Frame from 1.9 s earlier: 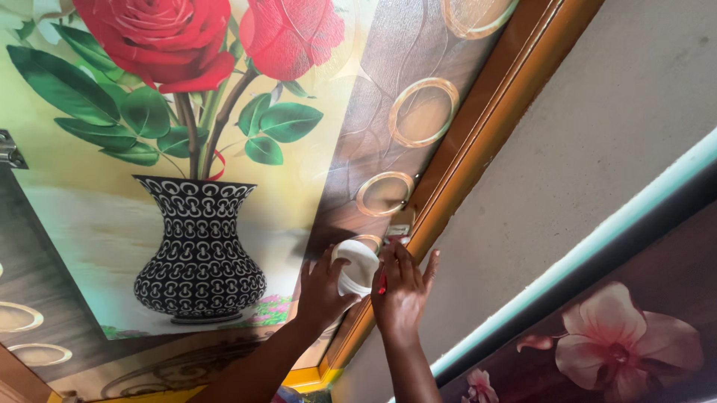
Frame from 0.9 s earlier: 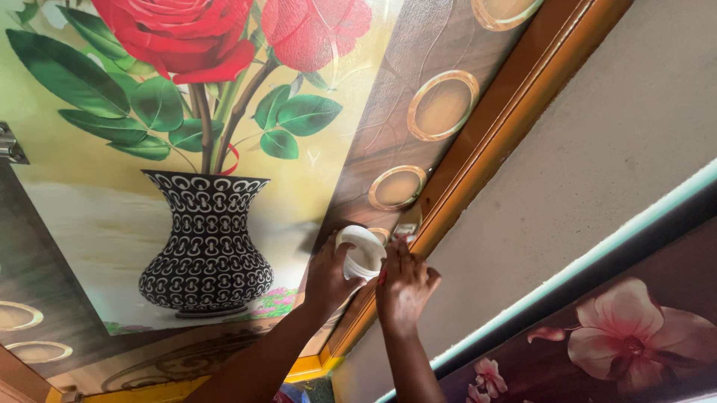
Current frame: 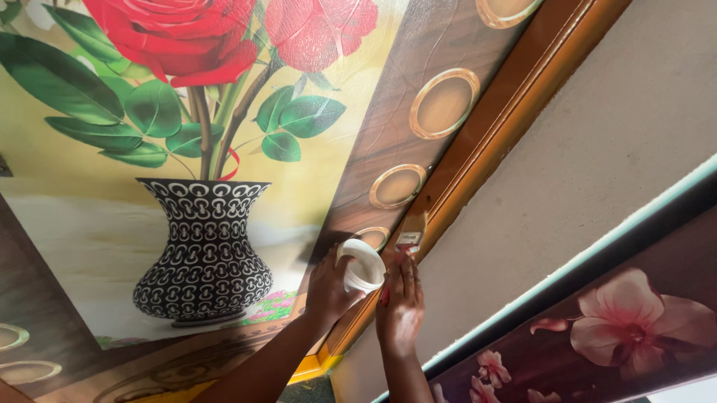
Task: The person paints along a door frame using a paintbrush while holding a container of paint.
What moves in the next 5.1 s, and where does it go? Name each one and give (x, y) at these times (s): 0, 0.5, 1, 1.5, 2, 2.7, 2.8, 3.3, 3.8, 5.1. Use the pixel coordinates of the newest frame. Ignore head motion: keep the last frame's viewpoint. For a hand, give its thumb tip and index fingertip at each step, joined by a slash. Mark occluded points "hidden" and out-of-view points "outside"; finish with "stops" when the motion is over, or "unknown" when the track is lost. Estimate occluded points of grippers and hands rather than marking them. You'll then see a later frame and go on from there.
red-handled paintbrush: (404, 251) (397, 257) (390, 258) (384, 276) (381, 286) (380, 285) (384, 273) (381, 291) (383, 299) (536, 190)
white plastic paint container: (361, 268) (357, 270) (353, 273) (349, 274) (348, 276) (346, 275) (347, 274) (350, 274) (353, 277) (402, 250)
left hand: (363, 295)/(353, 258) (361, 298)/(351, 260) (356, 298)/(345, 261) (352, 301)/(342, 265) (351, 303)/(342, 267) (349, 303)/(340, 268) (349, 302)/(341, 266) (353, 302)/(343, 267) (355, 303)/(346, 270) (405, 279)/(392, 243)
right hand: (391, 278)/(396, 261) (384, 284)/(389, 268) (379, 284)/(384, 270) (374, 295)/(379, 279) (371, 302)/(376, 287) (372, 313)/(374, 289) (375, 303)/(378, 280) (375, 314)/(376, 294) (377, 322)/(376, 307) (521, 223)/(548, 204)

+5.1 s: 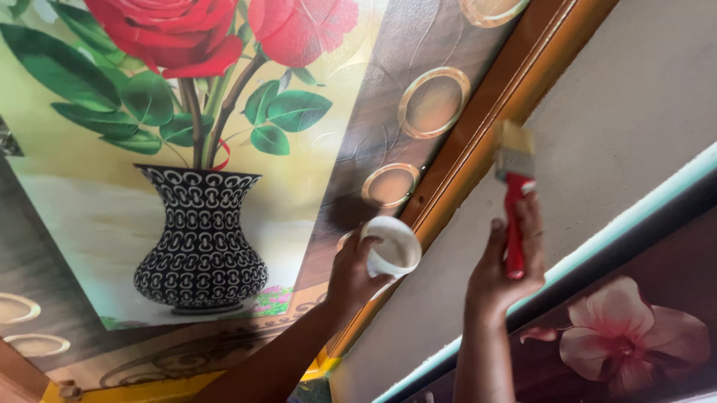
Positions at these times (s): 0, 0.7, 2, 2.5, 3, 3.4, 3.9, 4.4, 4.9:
red-handled paintbrush: (516, 187) (468, 227) (519, 183) (526, 174) (473, 231) (447, 267) (454, 250) (470, 241) (442, 267)
white plastic paint container: (390, 249) (396, 258) (376, 278) (387, 271) (390, 268) (389, 267) (383, 269) (379, 272) (379, 277)
left hand: (393, 279)/(379, 241) (399, 288)/(387, 250) (376, 308)/(367, 270) (387, 302)/(378, 264) (392, 299)/(384, 261) (390, 297)/(383, 260) (385, 297)/(376, 262) (381, 300)/(371, 265) (380, 306)/(371, 270)
right hand: (502, 221)/(528, 201) (458, 261)/(475, 244) (525, 197)/(538, 189) (525, 205)/(539, 191) (476, 259)/(483, 246) (453, 281)/(457, 269) (460, 264)/(468, 252) (467, 267)/(480, 253) (443, 288)/(452, 274)

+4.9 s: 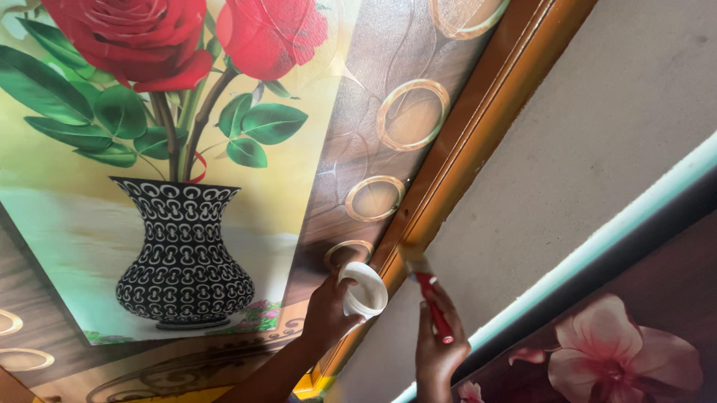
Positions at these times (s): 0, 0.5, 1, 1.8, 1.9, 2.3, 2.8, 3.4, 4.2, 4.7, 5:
red-handled paintbrush: (426, 281) (431, 279) (407, 305) (417, 314) (413, 321) (442, 295) (412, 322) (435, 294) (424, 301) (422, 303) (397, 317)
white plastic paint container: (363, 291) (362, 295) (363, 299) (352, 323) (347, 329) (347, 340) (351, 332) stops
left hand: (364, 322)/(355, 284) (363, 326)/(354, 288) (364, 328)/(355, 292) (358, 353)/(339, 324) (354, 360)/(334, 330) (349, 375)/(332, 341) (353, 365)/(336, 334) (355, 365)/(340, 332) (362, 359)/(348, 327) stops
right hand: (426, 304)/(436, 289) (428, 309)/(438, 295) (408, 322)/(415, 311) (414, 335)/(420, 322) (414, 338)/(419, 325) (443, 319)/(449, 307) (412, 338)/(419, 324) (439, 313)/(444, 301) (428, 316)/(433, 303) (421, 323)/(426, 313) (399, 332)/(404, 318)

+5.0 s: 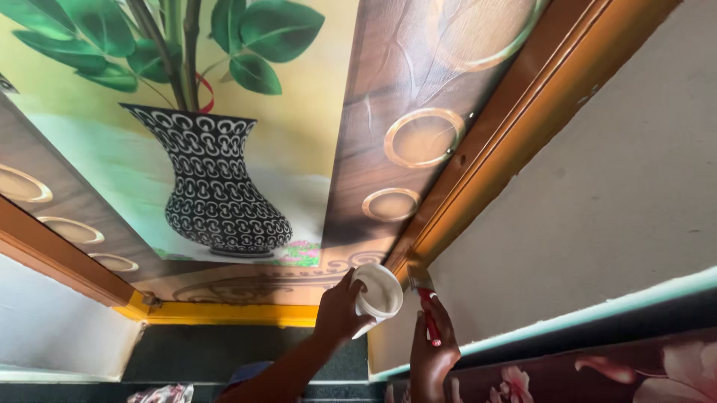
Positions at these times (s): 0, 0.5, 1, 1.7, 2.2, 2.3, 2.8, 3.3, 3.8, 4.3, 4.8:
red-handled paintbrush: (426, 294) (443, 270) (435, 275) (454, 262) (421, 284) (415, 290) (448, 273) (437, 287) (437, 285) (464, 280) (432, 303)
white plastic paint container: (376, 293) (380, 290) (383, 284) (375, 274) (367, 271) (365, 270) (367, 271) (361, 276) (361, 279) (372, 280) (374, 284)
left hand: (373, 325)/(365, 289) (375, 320)/(369, 288) (378, 315)/(371, 280) (370, 303)/(364, 270) (362, 299)/(356, 266) (360, 299)/(355, 266) (360, 301)/(356, 264) (352, 309)/(348, 271) (353, 310)/(349, 273) (366, 311)/(358, 274) (370, 316)/(361, 279)
right hand: (423, 313)/(434, 298) (443, 289)/(450, 278) (435, 293)/(444, 283) (455, 279)/(464, 274) (417, 301)/(424, 293) (415, 304)/(421, 297) (449, 288)/(457, 285) (433, 307)/(442, 302) (439, 294)/(447, 288) (454, 307)/(469, 300) (429, 318)/(440, 306)

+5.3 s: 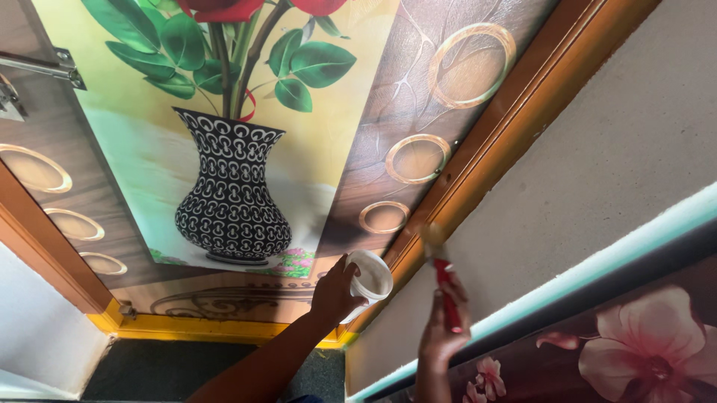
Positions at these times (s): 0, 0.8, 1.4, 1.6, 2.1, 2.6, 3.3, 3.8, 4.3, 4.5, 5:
red-handled paintbrush: (443, 268) (459, 269) (415, 303) (440, 281) (428, 290) (457, 274) (423, 285) (432, 267) (413, 274) (436, 254) (403, 284)
right hand: (439, 292)/(445, 282) (458, 289)/(464, 281) (415, 309)/(424, 300) (436, 299)/(442, 290) (421, 306)/(428, 298) (449, 303)/(459, 295) (422, 298)/(431, 284) (426, 291)/(433, 280) (410, 292)/(417, 282) (434, 278)/(441, 270) (399, 301)/(404, 290)

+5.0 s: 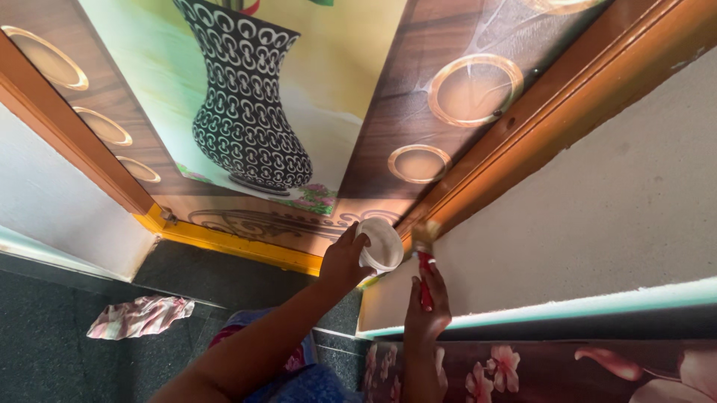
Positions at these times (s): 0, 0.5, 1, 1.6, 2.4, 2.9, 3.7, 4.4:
red-handled paintbrush: (426, 261) (475, 241) (471, 241) (451, 213) (470, 120) (466, 94) outside hidden
white plastic paint container: (379, 246) (380, 249) (384, 233) (386, 211) (382, 187) (379, 176) (439, 121) (537, 32)
left hand: (374, 275)/(367, 244) (375, 278)/(369, 247) (376, 264)/(371, 230) (373, 242)/(371, 203) (363, 220)/(368, 179) (359, 210)/(366, 166) (421, 175)/(436, 103) (516, 92)/outside
right hand: (416, 279)/(425, 269) (461, 273)/(475, 264) (452, 268)/(466, 260) (421, 239)/(432, 227) (417, 150)/(422, 129) (406, 131)/(416, 99) (481, 18)/outside unknown

